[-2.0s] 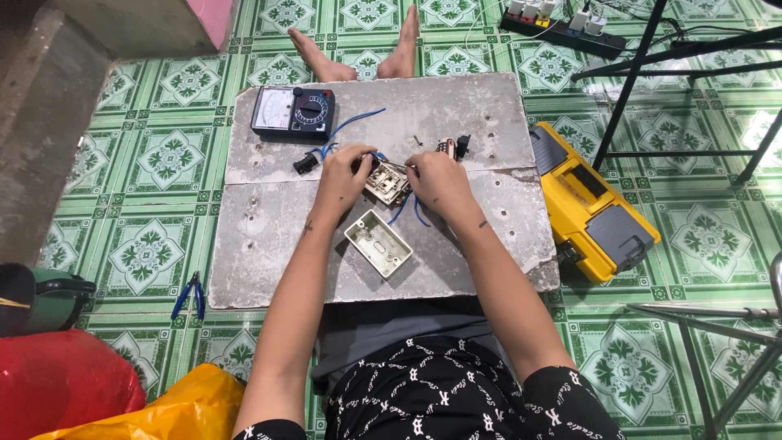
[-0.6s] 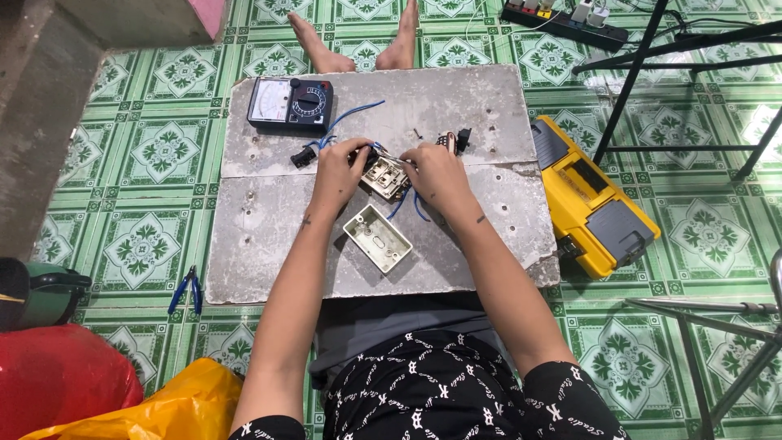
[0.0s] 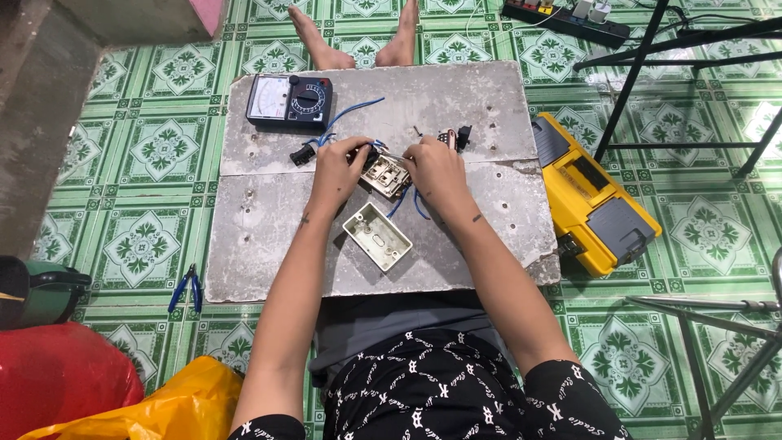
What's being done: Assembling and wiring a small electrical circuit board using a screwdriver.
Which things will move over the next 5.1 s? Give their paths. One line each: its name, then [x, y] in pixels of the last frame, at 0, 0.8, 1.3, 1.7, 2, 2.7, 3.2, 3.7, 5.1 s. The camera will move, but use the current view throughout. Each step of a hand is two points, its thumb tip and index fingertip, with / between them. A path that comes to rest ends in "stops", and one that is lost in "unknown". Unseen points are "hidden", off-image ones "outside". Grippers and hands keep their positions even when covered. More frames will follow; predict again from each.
slim metal screwdriver: [393, 155] [391, 153] [422, 129] [429, 124] [421, 132] [394, 134] [410, 126] [403, 130] [395, 130]
small black terminal cover: [367, 156] [368, 156] [366, 153] [366, 155] [366, 156] [369, 159] [378, 162] stops
short blue wire piece: [379, 144] [377, 138] [380, 132] [416, 130] stops
left hand: [366, 147]/[374, 142] [366, 144]/[371, 140] [369, 137]/[375, 133] [386, 148]/[392, 115] [376, 161]/[383, 131] [367, 178]/[378, 142] [380, 180]/[385, 147] [375, 181]/[391, 158] [392, 171]/[396, 160]
right hand: [409, 163]/[408, 159] [408, 164]/[407, 156] [432, 137]/[432, 134] [444, 131]/[443, 128] [430, 143]/[428, 139] [418, 146]/[406, 133] [407, 130]/[405, 116] [398, 136]/[404, 126] [391, 143]/[382, 120]

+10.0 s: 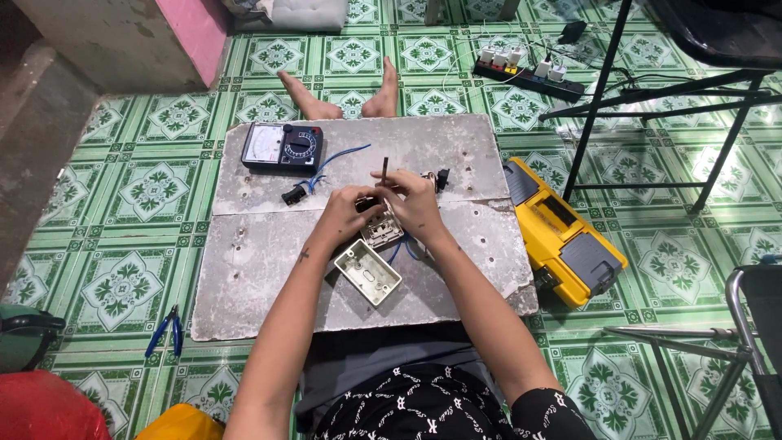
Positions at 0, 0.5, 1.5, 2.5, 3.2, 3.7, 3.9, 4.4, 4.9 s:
slim metal screwdriver: [384, 174] [383, 169] [392, 162] [375, 189] [388, 173] stops
small black terminal cover: [365, 204] [362, 203] hidden [368, 198] [374, 188] stops
left hand: [379, 210]/[378, 200] [370, 209]/[376, 198] [362, 195]/[370, 183] [362, 188]/[371, 174] [356, 203]/[360, 193] [355, 203]/[361, 195] [353, 201]/[363, 196] [354, 200]/[359, 193] [349, 192]/[355, 186]
right hand: [376, 187]/[372, 174] [382, 188]/[371, 169] [391, 179]/[382, 167] [376, 208]/[373, 190] [387, 193]/[385, 184] stops

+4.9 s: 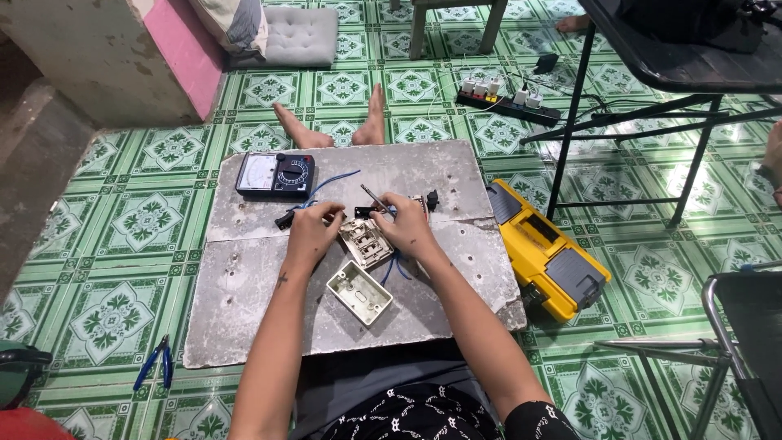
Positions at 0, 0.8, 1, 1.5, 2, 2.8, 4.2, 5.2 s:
small black terminal cover: [364, 213] [366, 214] [365, 213] [366, 215] [366, 213] [362, 207] [327, 214] [338, 221]
left hand: [339, 216]/[344, 210] [354, 212]/[358, 199] [366, 223]/[365, 208] [367, 224]/[368, 207] [367, 222]/[367, 206] [360, 217]/[358, 192] [329, 215]/[331, 206] [359, 210]/[365, 206]

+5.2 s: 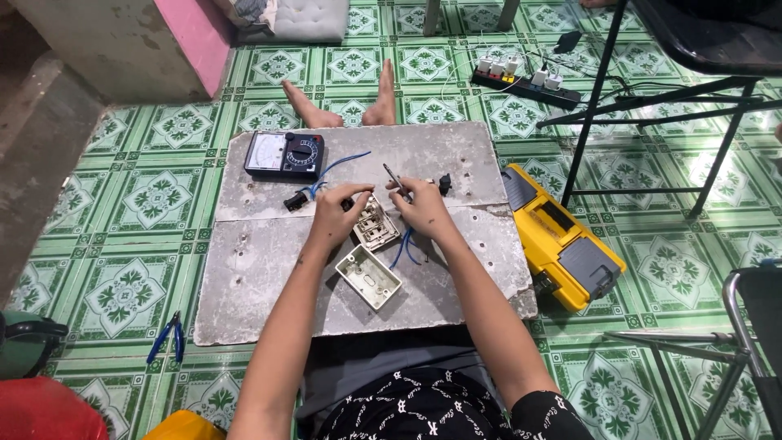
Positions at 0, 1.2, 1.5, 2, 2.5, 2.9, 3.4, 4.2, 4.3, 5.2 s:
left hand: [368, 193]/[375, 189] [379, 204]/[381, 191] [377, 203]/[379, 196] [377, 204]/[380, 196] [379, 209]/[382, 202] stops

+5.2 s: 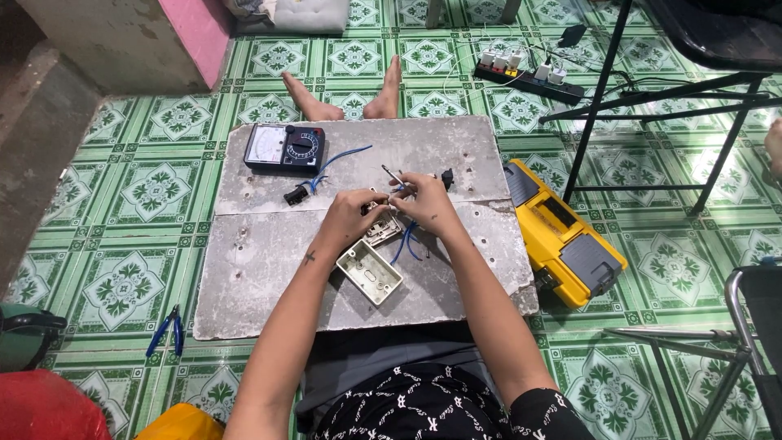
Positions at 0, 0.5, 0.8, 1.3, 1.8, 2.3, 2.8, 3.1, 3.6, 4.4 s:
slim metal screwdriver: [396, 178] [394, 180] [394, 180] [394, 181] [392, 184] [393, 188] [392, 188] [390, 197] [385, 204] [388, 196]
cream socket faceplate with terminals: [382, 225] [382, 225] [382, 225] [382, 225] [381, 225] [381, 226] [376, 218] [373, 214] [369, 211] [342, 200]
left hand: [382, 207]/[386, 200] [383, 208]/[387, 200] [384, 208]/[389, 200] [384, 208]/[389, 201] [384, 209]/[389, 200] [384, 213]/[389, 197] [392, 240]/[389, 215] [388, 240]/[385, 219] [384, 241]/[383, 221] [365, 214]/[363, 202]
right hand: [394, 203]/[390, 186] [397, 204]/[390, 187] [394, 207]/[390, 189] [394, 207]/[391, 190] [397, 204]/[390, 192] [398, 210]/[395, 192] [399, 206]/[395, 191] [402, 218]/[397, 211] [397, 237]/[398, 222] [397, 221]/[402, 214]

